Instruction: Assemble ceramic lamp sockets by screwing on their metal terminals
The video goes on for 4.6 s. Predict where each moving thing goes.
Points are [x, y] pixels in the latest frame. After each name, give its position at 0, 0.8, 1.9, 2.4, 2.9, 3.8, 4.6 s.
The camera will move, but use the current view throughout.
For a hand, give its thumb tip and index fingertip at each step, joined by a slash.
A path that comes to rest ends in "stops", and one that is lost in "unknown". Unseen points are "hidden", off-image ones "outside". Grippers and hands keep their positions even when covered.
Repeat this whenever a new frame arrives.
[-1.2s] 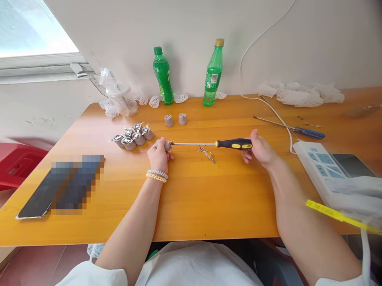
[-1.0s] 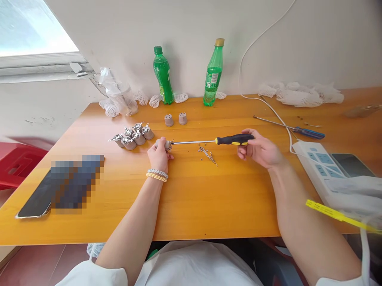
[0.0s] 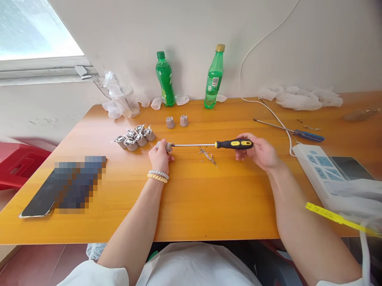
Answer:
right hand: [248, 135]/[240, 142] [240, 138]/[240, 142] [240, 137]/[240, 139] [243, 137]/[242, 136] [248, 132]/[239, 138] [246, 132]/[242, 148] [242, 139]/[241, 136]

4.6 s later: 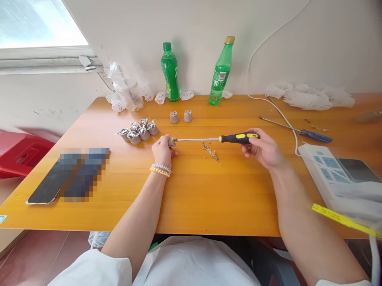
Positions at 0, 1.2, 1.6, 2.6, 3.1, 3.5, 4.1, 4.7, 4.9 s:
black and yellow screwdriver: [221, 139] [220, 140] [221, 139] [221, 139] [221, 139] [220, 139] [218, 139] [234, 133] [234, 138]
right hand: [248, 136]/[247, 133] [246, 133]/[250, 143] [247, 141]/[248, 136] [247, 135]/[246, 137] [246, 134]/[245, 137] [251, 133]/[243, 136] [243, 137]/[242, 135] [266, 126]/[260, 133] [269, 125]/[259, 132]

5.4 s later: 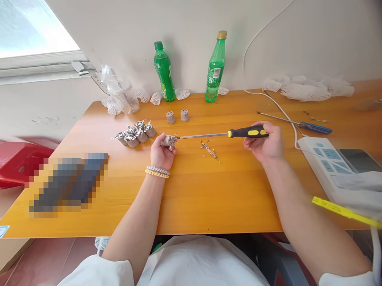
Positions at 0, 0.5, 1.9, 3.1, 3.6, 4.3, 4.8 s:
black and yellow screwdriver: [230, 133] [228, 134] [242, 121] [238, 136] [238, 136] [230, 136] [217, 137]
grey ceramic lamp socket: [168, 141] [168, 141] [178, 141] [183, 148] [183, 147] [178, 148] [170, 149]
left hand: [165, 134]/[167, 140] [165, 135]/[168, 139] [188, 144]/[180, 138] [192, 155]/[192, 143] [192, 154]/[191, 143] [177, 152]/[182, 146] [168, 152]/[173, 144]
right hand: [262, 122]/[254, 126] [260, 127]/[253, 126] [280, 118]/[270, 126] [276, 121]/[267, 127] [277, 121]/[267, 127] [263, 126]/[262, 122] [244, 134]/[244, 128]

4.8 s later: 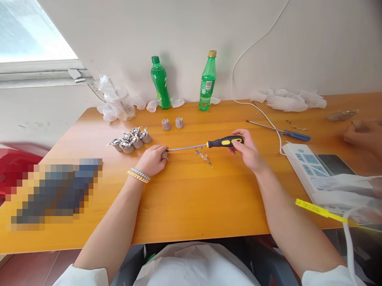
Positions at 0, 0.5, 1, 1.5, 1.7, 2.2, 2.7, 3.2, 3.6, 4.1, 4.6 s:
black and yellow screwdriver: [209, 144] [206, 146] [207, 145] [206, 144] [207, 147] [207, 144] [211, 144] [226, 134] [229, 132] [218, 137] [215, 139]
grey ceramic lamp socket: [164, 155] [162, 154] [163, 154] [162, 152] [162, 154] [163, 153] [166, 154] [163, 150] [168, 151] [168, 147] [166, 156]
left hand: [163, 158]/[168, 150] [161, 158]/[167, 149] [162, 158]/[168, 149] [161, 156]/[166, 149] [162, 158]/[167, 149] [162, 156]/[166, 149] [165, 157]/[170, 149] [169, 153]/[167, 145] [175, 155]/[173, 146] [173, 153]/[170, 143] [172, 163]/[169, 152]
right hand: [233, 141]/[233, 135] [233, 140]/[229, 139] [232, 140]/[231, 137] [229, 142]/[229, 139] [231, 139]/[233, 150] [231, 140]/[231, 144] [234, 133]/[233, 141] [250, 132]/[247, 134] [250, 133]/[252, 133] [228, 147]/[232, 137] [224, 151]/[224, 143]

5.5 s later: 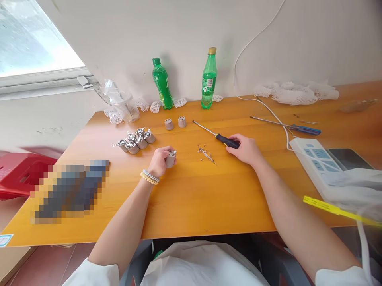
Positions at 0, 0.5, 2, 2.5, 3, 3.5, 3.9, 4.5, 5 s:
grey ceramic lamp socket: [171, 160] [172, 160] [188, 152] [194, 157] [193, 158] [197, 162] [198, 163] [191, 162] [192, 168]
left hand: [169, 153]/[174, 156] [171, 152]/[176, 160] [189, 153]/[184, 141] [191, 154]/[195, 151] [196, 163]/[196, 153] [197, 168]/[201, 155] [197, 171]/[201, 158] [187, 167]/[194, 160] [184, 170]/[194, 165]
right hand: [227, 148]/[227, 140] [213, 147]/[210, 148] [198, 159]/[197, 162] [198, 161]/[194, 164] [195, 157]/[196, 159] [200, 158]/[200, 159] [200, 159]/[200, 160] [205, 155]/[205, 149] [194, 179]/[194, 162]

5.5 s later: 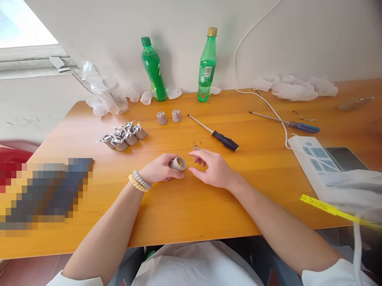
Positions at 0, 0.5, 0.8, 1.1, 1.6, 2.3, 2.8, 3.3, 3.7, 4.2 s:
grey ceramic lamp socket: [178, 164] [180, 172] [179, 160] [177, 161] [180, 159] [178, 156] [181, 157] [182, 160] [182, 160] [168, 148]
left hand: [185, 175]/[182, 171] [182, 184]/[188, 172] [186, 169]/[187, 157] [187, 169]/[186, 157] [182, 162]/[186, 153] [181, 160]/[181, 151] [184, 163]/[181, 151] [189, 168]/[186, 165] [189, 170]/[186, 167] [181, 150]/[172, 157]
right hand: [192, 168]/[188, 157] [193, 170]/[189, 161] [199, 162]/[195, 154] [199, 161]/[196, 154] [222, 139]/[223, 135] [198, 150]/[195, 148] [200, 150]/[200, 152] [191, 164]/[186, 160] [191, 164]/[187, 161] [203, 144]/[198, 141]

